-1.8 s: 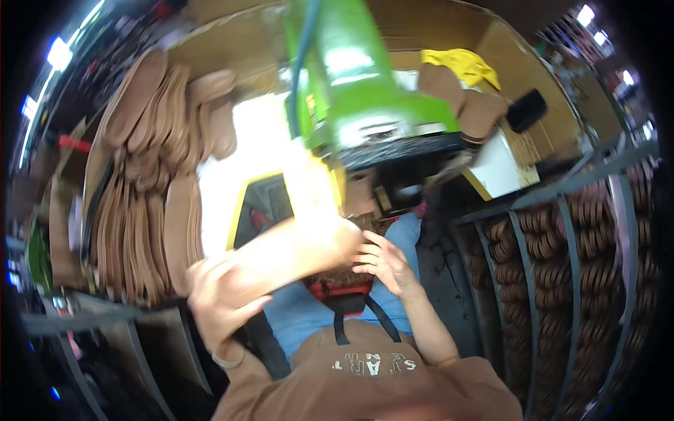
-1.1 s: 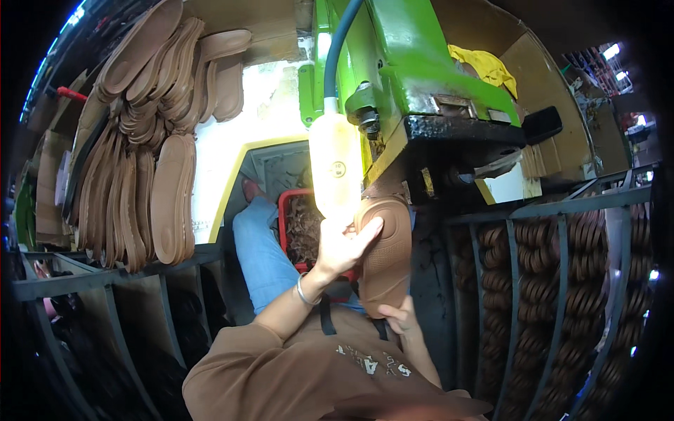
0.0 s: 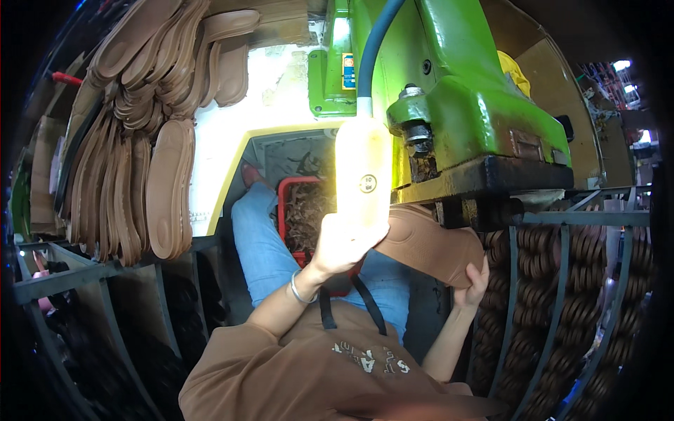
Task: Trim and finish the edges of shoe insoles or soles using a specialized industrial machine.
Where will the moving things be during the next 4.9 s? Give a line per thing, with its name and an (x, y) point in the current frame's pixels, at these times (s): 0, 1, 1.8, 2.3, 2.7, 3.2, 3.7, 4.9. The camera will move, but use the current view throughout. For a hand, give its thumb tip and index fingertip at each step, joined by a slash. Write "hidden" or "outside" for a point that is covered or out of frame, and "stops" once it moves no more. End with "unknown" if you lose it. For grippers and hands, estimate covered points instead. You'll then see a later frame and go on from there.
brown shoe sole: (427, 244) (435, 224) (345, 248) (367, 256) (384, 247) (408, 248) (383, 252) (410, 245)
left hand: (383, 233)/(378, 221) (370, 229)/(368, 212) (299, 275)/(298, 258) (361, 227)/(360, 213) (385, 219)/(381, 210) (373, 229)/(370, 216) (392, 218)/(383, 203) (351, 219)/(356, 209)
right hand: (470, 264)/(475, 245) (493, 222)/(501, 208) (393, 212)/(399, 193) (393, 221)/(397, 216) (365, 292)/(371, 268) (455, 282)/(460, 268) (358, 311)/(358, 291) (467, 267)/(472, 255)

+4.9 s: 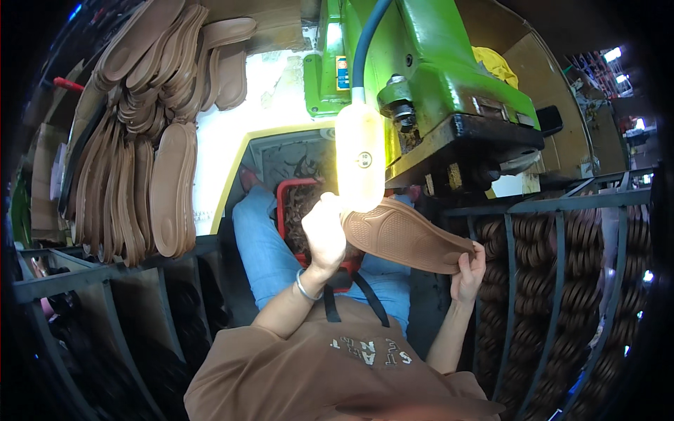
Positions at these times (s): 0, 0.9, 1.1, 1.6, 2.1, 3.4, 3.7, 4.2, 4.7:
brown shoe sole: (408, 238) (334, 228) (332, 234) (427, 212) (322, 234) (462, 83) hidden hidden hidden
brown shoe sole: (170, 189) (170, 189) (170, 189) (170, 189) (170, 189) (160, 186) (280, 209) (392, 245) (419, 239)
left hand: (349, 211)/(353, 201) (257, 215)/(255, 207) (267, 249)/(258, 242) (373, 210)/(371, 197) (249, 224)/(246, 221) (175, 230)/(141, 224) (266, 268)/(236, 221) (395, 224)/(392, 211) (385, 221)/(383, 203)
right hand: (464, 254)/(468, 242) (408, 197)/(412, 182) (385, 206)/(394, 174) (501, 171)/(495, 166) (395, 203)/(395, 190) (437, 163)/(450, 153) (390, 220)/(370, 206) (378, 293)/(379, 280) (457, 266)/(465, 250)

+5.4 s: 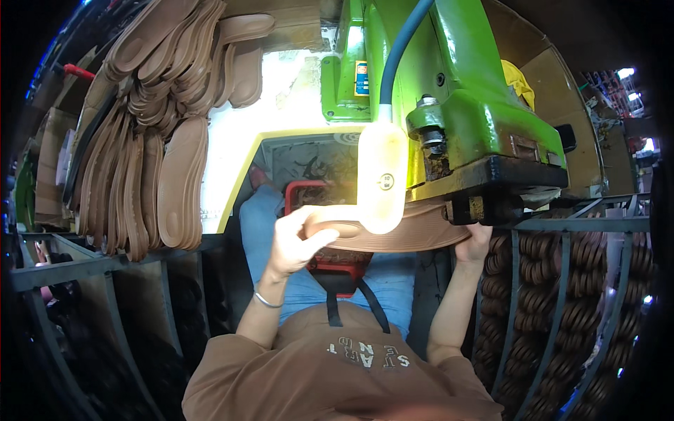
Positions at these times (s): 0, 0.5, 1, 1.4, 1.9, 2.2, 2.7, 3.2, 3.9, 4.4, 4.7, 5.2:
brown shoe sole: (388, 228) (373, 227) (387, 224) (350, 232) (362, 258) (391, 263) (423, 249) (425, 242) (424, 251) (410, 260) (415, 259) (375, 234)
left hand: (335, 233)/(335, 211) (318, 221)/(312, 198) (345, 218)/(340, 197) (298, 219)/(294, 202) (383, 237)/(380, 218) (399, 229)/(395, 222) (378, 236)/(378, 224) (408, 225)/(402, 218) (412, 216)/(405, 217) (410, 220)/(405, 217) (382, 220)/(381, 211) (317, 234)/(312, 215)
right hand: (468, 215)/(469, 196) (453, 209)/(459, 186) (462, 210)/(477, 193) (419, 219)/(432, 191) (393, 215)/(408, 189) (366, 312)/(366, 296) (476, 272)/(476, 259) (437, 275)/(439, 255) (433, 291)/(432, 275) (395, 313)/(395, 294) (444, 297)/(443, 276) (453, 217)/(455, 198)

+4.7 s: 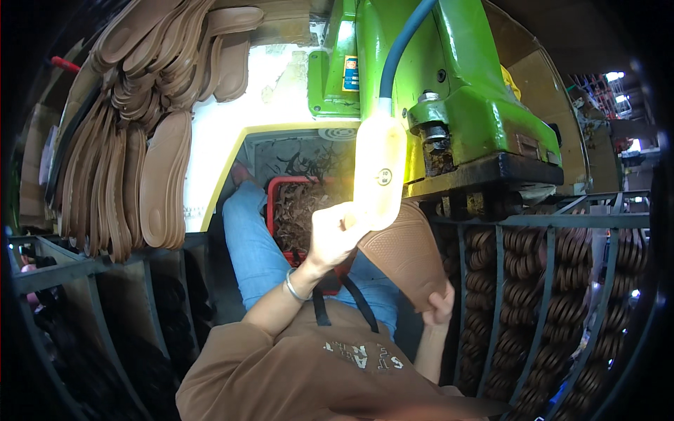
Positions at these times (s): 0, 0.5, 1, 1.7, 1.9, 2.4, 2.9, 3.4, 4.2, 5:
brown shoe sole: (405, 255) (367, 230) (334, 246) (513, 119) (494, 103) hidden hidden hidden hidden hidden
brown shoe sole: (162, 179) (162, 179) (162, 179) (162, 179) (174, 167) (334, 247) (392, 254) (415, 243) (342, 243) (382, 259)
left hand: (373, 215)/(372, 207) (306, 230)/(301, 211) (299, 277)/(296, 263) (175, 208)/(152, 195) (173, 211)/(147, 197) (290, 289)/(289, 252) (394, 217)/(389, 220) (379, 234)/(374, 206) (275, 259)/(277, 244) (368, 230)/(367, 219)
right hand: (433, 292)/(432, 272) (443, 213)/(445, 194) (368, 214)/(371, 192) (507, 158)/(496, 141) (469, 132)/(462, 124) (409, 230)/(379, 223) (362, 297)/(365, 276) (453, 266)/(461, 252) (410, 220)/(409, 196) (389, 312)/(389, 299)

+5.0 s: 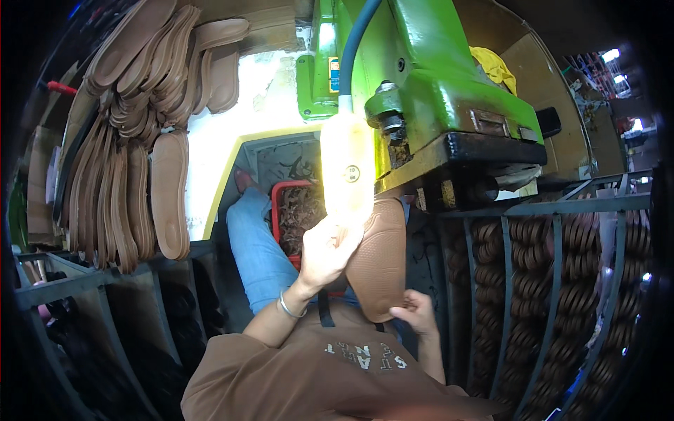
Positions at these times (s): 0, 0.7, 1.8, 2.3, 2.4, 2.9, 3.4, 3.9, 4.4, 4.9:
brown shoe sole: (377, 258) (381, 257) (398, 226) (322, 250) (344, 254) (362, 234) (321, 248) (355, 219) (345, 246) (489, 185)
brown shoe sole: (170, 195) (170, 195) (170, 195) (170, 195) (170, 195) (170, 195) (170, 195) (170, 195) (170, 195) (169, 180)
left hand: (361, 229)/(360, 219) (368, 224)/(368, 216) (347, 226)/(348, 210) (269, 270)/(262, 263) (317, 292)/(314, 280) (361, 239)/(351, 213) (314, 247)/(286, 234) (374, 218)/(345, 197) (326, 252)/(299, 250) (179, 220)/(156, 216)
right hand: (392, 311)/(392, 297) (368, 314)/(366, 298) (475, 195)/(475, 178) (378, 210)/(382, 189) (370, 207)/(378, 188) (433, 211)/(444, 197) (383, 209)/(391, 192) (438, 205)/(434, 201) (368, 209)/(385, 182) (550, 220)/(559, 215)

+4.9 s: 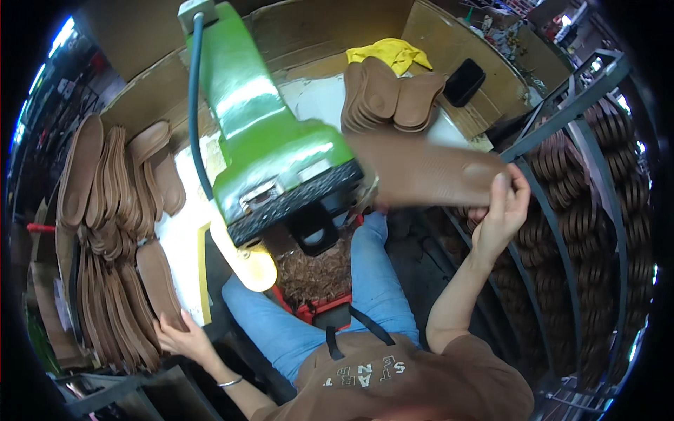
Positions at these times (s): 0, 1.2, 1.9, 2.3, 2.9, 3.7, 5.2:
brown shoe sole: (160, 284) (359, 274) (364, 247) (337, 254) (294, 279) (316, 261) (332, 270)
left hand: (181, 314)/(161, 316) (343, 250)/(342, 247) (314, 264)/(306, 252) (291, 280)/(282, 265) (235, 292)/(232, 279) (293, 277)/(278, 263) (322, 283)/(308, 272)
right hand: (496, 175)/(506, 164) (373, 316)/(371, 298) (425, 194)/(421, 180) (404, 203)/(404, 183) (357, 231)/(356, 203) (375, 206)/(381, 197) (366, 231)/(368, 220)

